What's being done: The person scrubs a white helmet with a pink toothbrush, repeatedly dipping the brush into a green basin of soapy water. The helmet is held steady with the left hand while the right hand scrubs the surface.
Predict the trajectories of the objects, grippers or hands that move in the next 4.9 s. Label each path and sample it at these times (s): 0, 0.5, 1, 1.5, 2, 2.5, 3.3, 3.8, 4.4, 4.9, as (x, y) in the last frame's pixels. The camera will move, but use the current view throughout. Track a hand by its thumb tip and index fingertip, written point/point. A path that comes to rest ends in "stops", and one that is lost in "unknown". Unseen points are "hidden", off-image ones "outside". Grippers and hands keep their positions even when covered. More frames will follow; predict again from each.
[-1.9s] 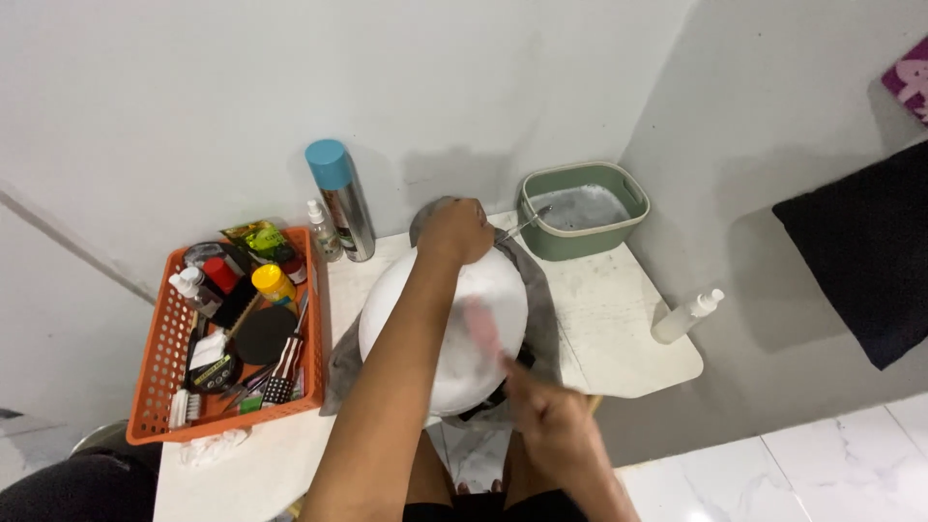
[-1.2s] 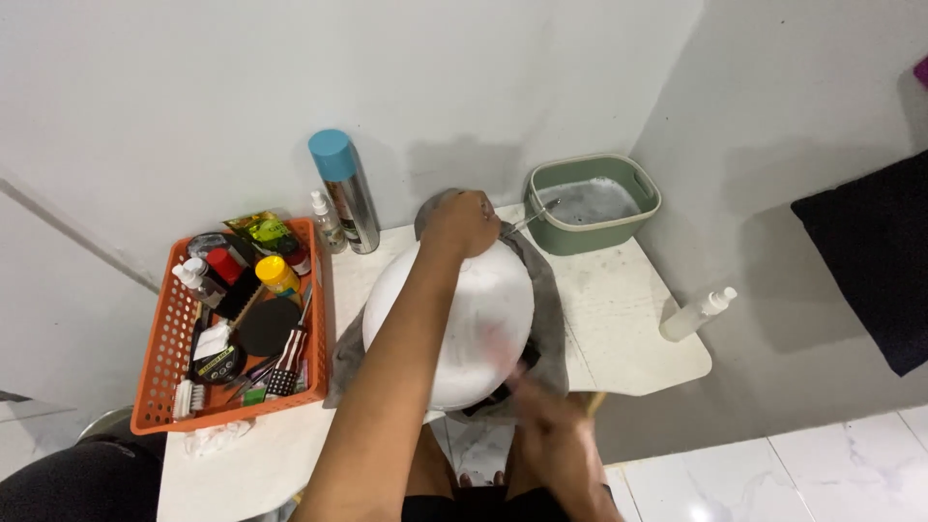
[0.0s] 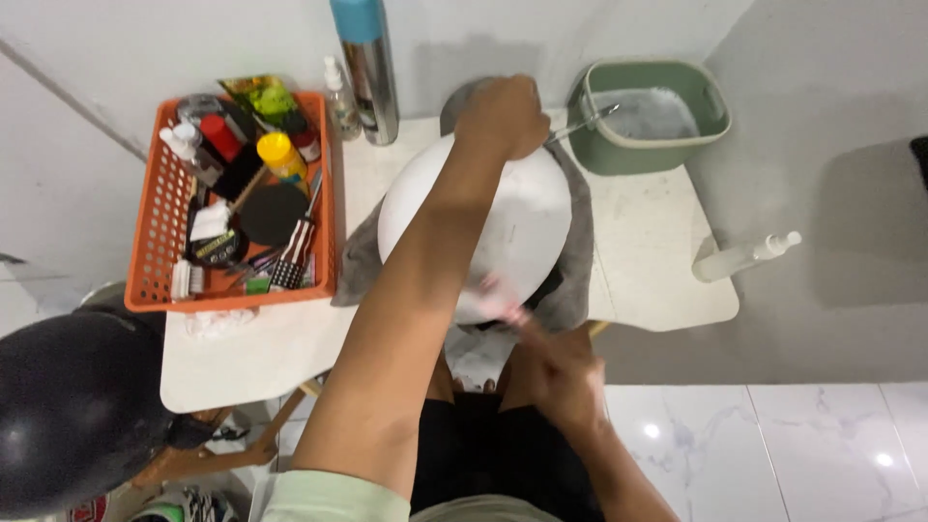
white helmet: (474, 228) (477, 228) (476, 230) (474, 235) (471, 231) (473, 228) (483, 238) (471, 244) (507, 227) (502, 221)
pink long-handled brush: (515, 316) (576, 260) (570, 241) (581, 241) (583, 239) (576, 270) (596, 264) (568, 264) (535, 344) (538, 316)
left hand: (523, 120)/(528, 125) (529, 120)/(529, 114) (534, 121)/(531, 114) (538, 120)/(532, 120) (540, 113)/(535, 109) (534, 111)/(541, 118) (498, 63)/(507, 59) (409, 144)/(401, 143) (518, 103)/(505, 125) (578, 133)/(555, 115)
right hand: (537, 343)/(514, 315) (577, 289)/(581, 264) (575, 276)/(578, 251) (582, 258)/(574, 248) (591, 264)/(580, 247) (583, 282)/(566, 264) (595, 279)/(583, 261) (556, 268)/(546, 243) (529, 308)/(514, 305) (546, 327)/(526, 305)

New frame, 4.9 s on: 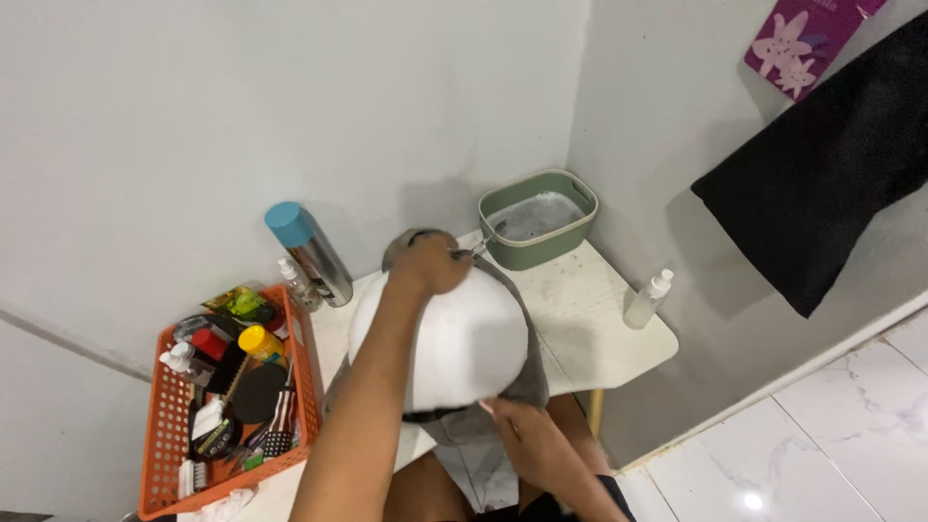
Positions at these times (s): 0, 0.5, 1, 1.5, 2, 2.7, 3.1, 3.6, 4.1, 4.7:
pink long-handled brush: (490, 407) (549, 437) (525, 371) (534, 397) (489, 372) (498, 356) (520, 325) (541, 210) (530, 224) (546, 227)
left hand: (467, 255)/(454, 245) (466, 263)/(454, 274) (433, 270)/(429, 255) (437, 263)/(437, 261) stops
right hand: (497, 415)/(480, 401) (588, 470)/(590, 493) (539, 399)/(530, 373) (538, 415)/(534, 398) (503, 403)/(499, 423) (508, 378)/(500, 367) (533, 349)/(525, 331) (556, 223)/(557, 224) (543, 226)/(550, 234) (565, 242)/(560, 237)

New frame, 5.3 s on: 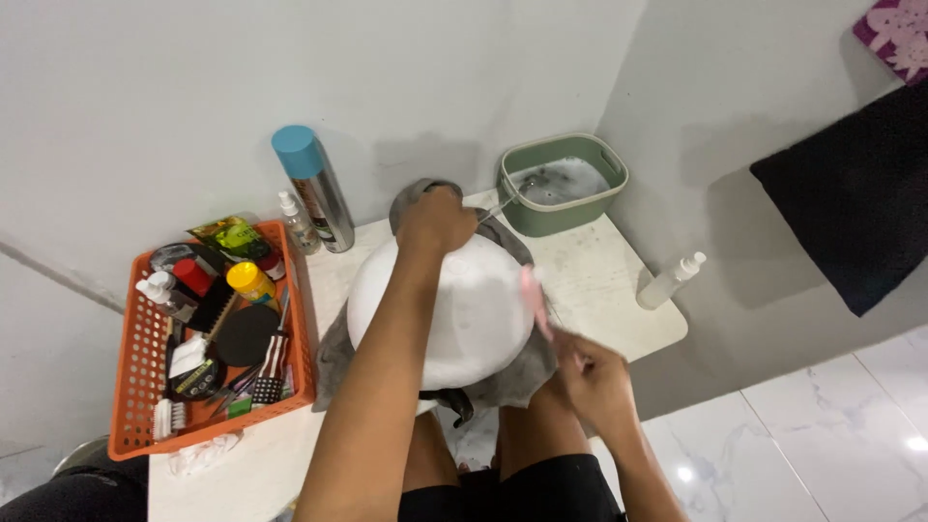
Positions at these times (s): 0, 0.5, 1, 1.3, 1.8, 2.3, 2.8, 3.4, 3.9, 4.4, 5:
pink long-handled brush: (542, 318) (512, 333) (549, 316) (542, 369) (540, 382) (545, 318) (533, 306) (535, 293) (518, 338) (545, 315) (547, 341)
left hand: (462, 214)/(461, 223) (463, 218)/(460, 224) (467, 212)/(451, 201) (461, 214)/(459, 225) (460, 218)/(455, 221) (456, 222)/(454, 212) (463, 216)/(457, 213) (464, 217)/(452, 213) (460, 219)/(454, 217) stops
right hand: (564, 347)/(549, 352) (535, 364)/(514, 339) (556, 334)/(548, 322) (546, 386)/(541, 368) (542, 397)/(532, 369) (553, 337)/(553, 319) (542, 329)/(540, 310) (544, 311)/(537, 295) (527, 362)/(515, 352) (556, 336)/(547, 317) (553, 351)/(537, 344)

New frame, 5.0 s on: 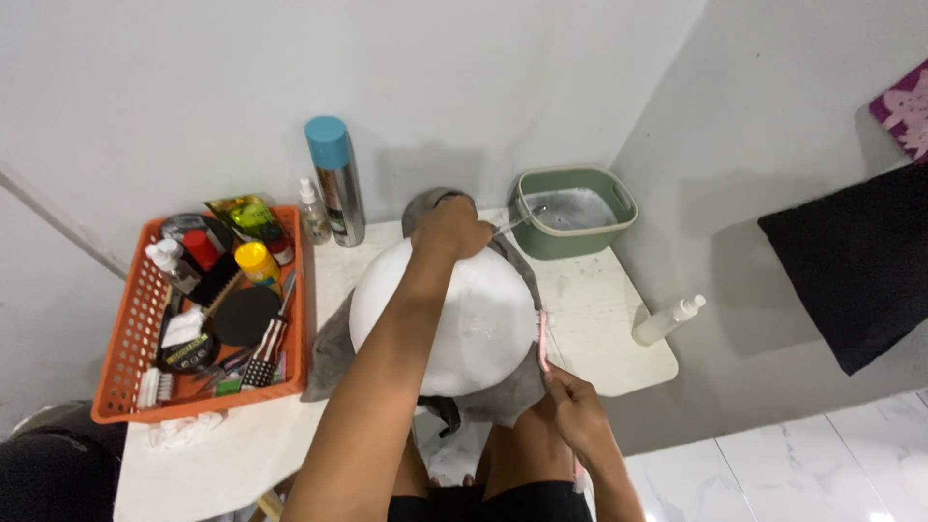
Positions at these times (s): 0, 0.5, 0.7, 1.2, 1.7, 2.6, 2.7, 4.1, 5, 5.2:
pink long-handled brush: (544, 361) (540, 324) (517, 354) (539, 346) (512, 355) (538, 364) (507, 384) (550, 365) (541, 347) (543, 341)
right hand: (549, 372)/(533, 363) (554, 351)/(544, 326) (524, 380)/(510, 377) (545, 373)/(544, 349) (523, 380)/(507, 372) (539, 386)/(539, 367) (515, 412)/(514, 385) (554, 383)/(547, 365) (544, 368)/(542, 347) (548, 364)/(545, 345)

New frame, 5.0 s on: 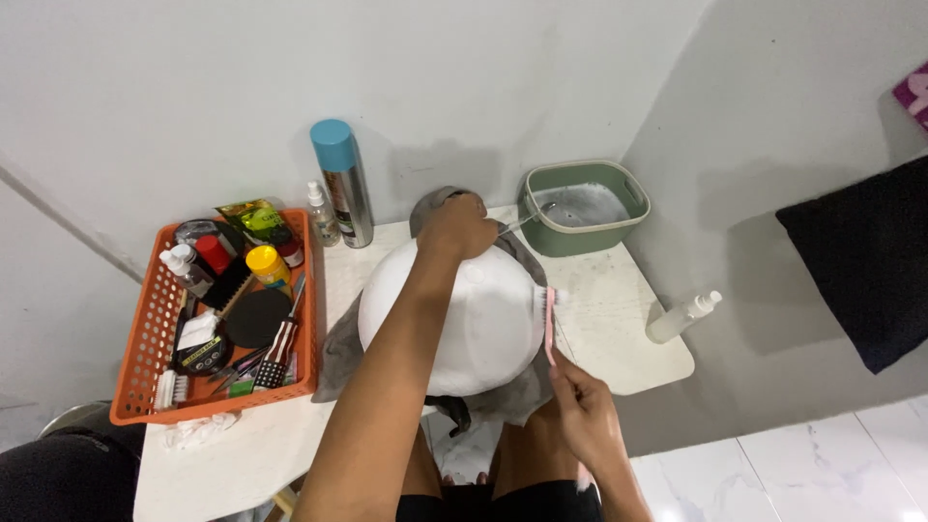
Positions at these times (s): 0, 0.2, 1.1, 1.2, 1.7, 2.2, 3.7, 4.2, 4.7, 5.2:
pink long-handled brush: (550, 347) (552, 341) (556, 323) (538, 331) (513, 353) (518, 369) (528, 395) (521, 408) (555, 377) (508, 376)
left hand: (483, 228)/(485, 222) (483, 228)/(483, 219) (488, 230)/(479, 216) (488, 230)/(479, 216) (487, 230)/(480, 215) (481, 229)/(480, 235) (475, 232)/(474, 235) (474, 235)/(473, 240) (476, 234)/(477, 239) (482, 226)/(482, 211)
right hand: (552, 368)/(551, 346) (557, 363)/(554, 344) (567, 343)/(556, 332) (552, 361)/(536, 342) (523, 366)/(515, 355) (521, 383)/(515, 381) (529, 400)/(524, 389) (524, 410)/(514, 407) (557, 391)/(565, 426) (523, 405)/(517, 410)

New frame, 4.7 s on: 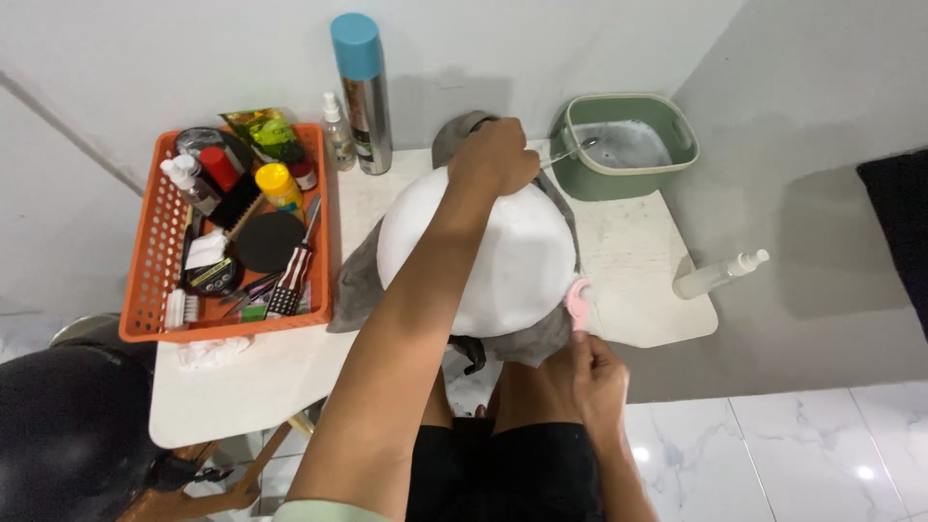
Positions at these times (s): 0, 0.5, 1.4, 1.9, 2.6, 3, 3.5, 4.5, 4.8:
white helmet: (477, 252) (477, 250) (479, 254) (500, 263) (497, 243) (501, 252) (485, 251) stops
pink long-handled brush: (580, 322) (536, 318) (585, 276) (581, 279) (598, 310) (594, 319) (587, 290) (578, 276) (587, 243)
left hand: (515, 163)/(515, 169) (523, 154)/(521, 138) (522, 157)/(522, 145) (500, 143)/(513, 115) (398, 177)/(404, 180) (529, 125)/(515, 101) (524, 137)/(508, 133) (517, 134)/(497, 123) (516, 131)/(497, 122)
right hand: (581, 336)/(585, 371) (550, 348)/(542, 352) (588, 283)/(589, 304) (579, 287)/(573, 287) (579, 328)/(563, 313) (593, 336)/(576, 319) (596, 312)/(586, 295) (590, 285)/(574, 278) (594, 262)/(578, 255)

